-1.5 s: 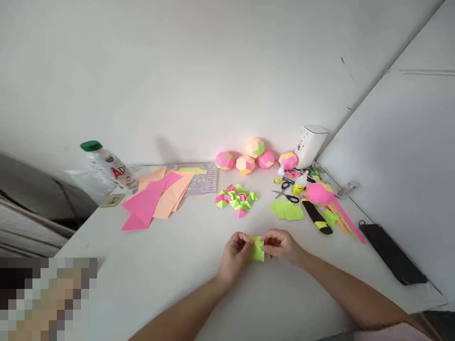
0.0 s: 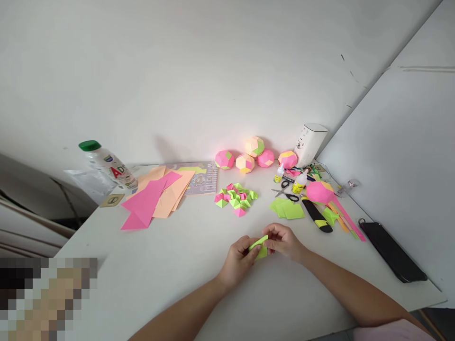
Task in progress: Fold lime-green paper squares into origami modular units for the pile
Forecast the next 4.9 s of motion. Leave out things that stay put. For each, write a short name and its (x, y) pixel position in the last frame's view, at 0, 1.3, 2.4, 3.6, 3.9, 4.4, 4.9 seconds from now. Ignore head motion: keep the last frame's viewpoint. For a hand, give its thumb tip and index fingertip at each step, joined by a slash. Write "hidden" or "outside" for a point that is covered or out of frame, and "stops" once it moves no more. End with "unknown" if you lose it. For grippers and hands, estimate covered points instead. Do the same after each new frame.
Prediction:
lime-green origami paper: (260, 246) (260, 248) (260, 249) (260, 254) (261, 258) (265, 260) (259, 250)
left hand: (260, 245)/(266, 245) (262, 247)/(264, 252) (262, 246)/(259, 243) (255, 242)/(251, 250) (259, 245)/(254, 247) (264, 249)/(257, 254) (258, 241)/(253, 247)
right hand: (264, 243)/(264, 235) (267, 239)/(268, 242) (264, 244)/(259, 242) (264, 244)/(261, 249) (262, 248)/(262, 254) (262, 250)/(263, 255) (272, 230)/(273, 234)

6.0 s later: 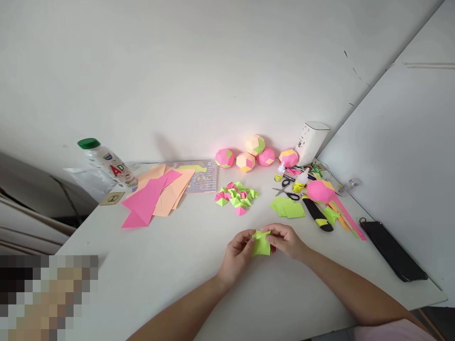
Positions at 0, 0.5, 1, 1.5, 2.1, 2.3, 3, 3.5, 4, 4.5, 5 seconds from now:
left hand: (254, 238)/(257, 234) (258, 243)/(259, 234) (259, 245)/(260, 235) (260, 244)/(261, 235) (261, 245)/(262, 238) (261, 245)/(262, 239) (262, 247)/(261, 238) (260, 244)/(258, 237) (261, 244)/(259, 247) stops
right hand: (266, 237)/(261, 232) (265, 237)/(264, 240) (265, 238)/(263, 238) (264, 239)/(262, 237) (264, 242)/(262, 240) (264, 242)/(262, 240) (264, 244)/(261, 243) (263, 250)/(259, 245) (263, 245)/(261, 248) stops

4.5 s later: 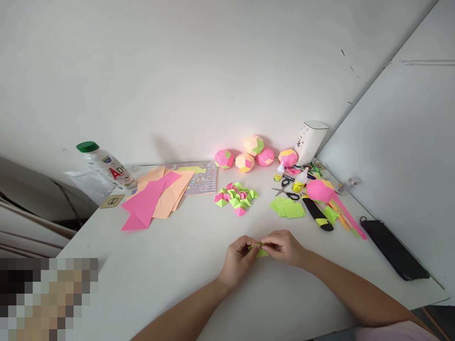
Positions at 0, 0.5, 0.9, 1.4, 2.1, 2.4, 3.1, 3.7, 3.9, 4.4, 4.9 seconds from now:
lime-green origami paper: (261, 250) (261, 250) (260, 251) (262, 254) (259, 242) (257, 237) (261, 246) stops
left hand: (260, 244)/(259, 248) (261, 245)/(259, 251) (260, 246)/(257, 253) (261, 246)/(249, 257) (253, 236)/(254, 243) (254, 235)/(253, 242) (260, 244)/(255, 239) (263, 246)/(259, 239) (263, 247)/(259, 238) (261, 243)/(257, 243) (261, 246)/(259, 250)
right hand: (264, 246)/(262, 249) (265, 246)/(263, 250) (266, 249)/(267, 253) (266, 248)/(271, 252) (265, 240)/(264, 240) (265, 242)/(259, 230) (266, 241)/(262, 235) (265, 244)/(262, 242) (265, 243)/(260, 242) (265, 248)/(256, 241) (265, 246)/(260, 248)

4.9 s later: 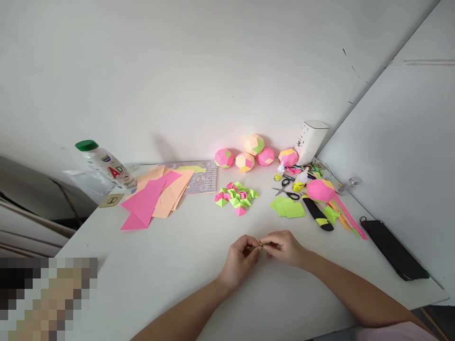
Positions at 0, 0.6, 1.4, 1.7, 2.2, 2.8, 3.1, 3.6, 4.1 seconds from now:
left hand: (261, 246)/(259, 249) (262, 246)/(258, 250) (263, 247)/(261, 251) (263, 247)/(258, 253) (257, 240)/(247, 255) (256, 237)/(256, 250) (254, 238)/(256, 250) (255, 239)/(256, 252) (257, 238)/(257, 246)
right hand: (265, 246)/(260, 248) (263, 246)/(262, 247) (264, 247)/(266, 253) (265, 248)/(268, 255) (266, 243)/(270, 250) (264, 250)/(261, 243) (266, 247)/(263, 241) (265, 251)/(265, 245) (264, 259)/(258, 250)

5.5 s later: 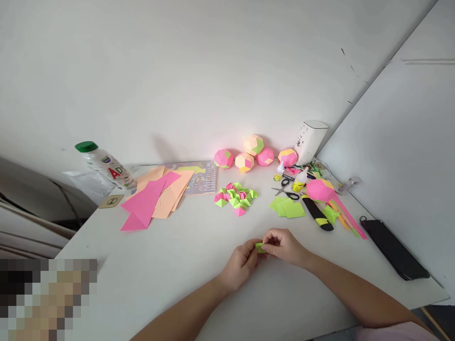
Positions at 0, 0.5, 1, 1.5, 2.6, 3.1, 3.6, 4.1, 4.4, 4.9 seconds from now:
left hand: (261, 248)/(270, 245) (263, 250)/(263, 237) (262, 247)/(265, 243) (263, 248)/(262, 257) (261, 244)/(255, 252) (254, 237)/(257, 245) (260, 240)/(262, 237) (263, 246)/(266, 237) (262, 249)/(259, 234) (261, 248)/(261, 238)
right hand: (261, 246)/(266, 247) (262, 245)/(265, 248) (263, 240)/(265, 246) (264, 245)/(266, 249) (264, 249)/(268, 252) (266, 247)/(268, 246) (265, 246)/(262, 248) (264, 243)/(265, 236) (262, 250)/(263, 249) (268, 247)/(268, 245)

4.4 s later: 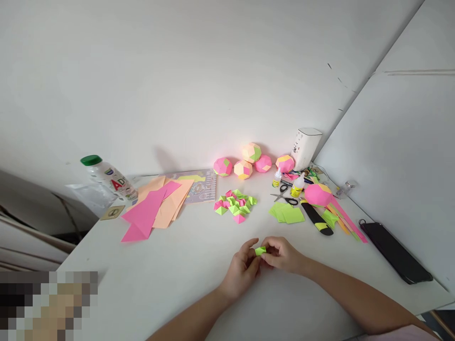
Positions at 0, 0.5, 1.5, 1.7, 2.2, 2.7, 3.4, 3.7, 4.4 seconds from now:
left hand: (262, 256)/(259, 240) (261, 255)/(261, 244) (259, 247)/(261, 251) (259, 247)/(260, 249) (261, 249)/(260, 243) (261, 255)/(263, 243) (264, 264)/(266, 247) (257, 254)/(259, 243) (259, 246)/(255, 253)
right hand: (262, 257)/(264, 256) (268, 254)/(268, 251) (264, 257)/(264, 246) (265, 256)/(262, 257) (264, 254)/(261, 259) (263, 254)/(264, 256) (270, 266)/(257, 246) (270, 253)/(260, 240) (264, 247)/(260, 244)

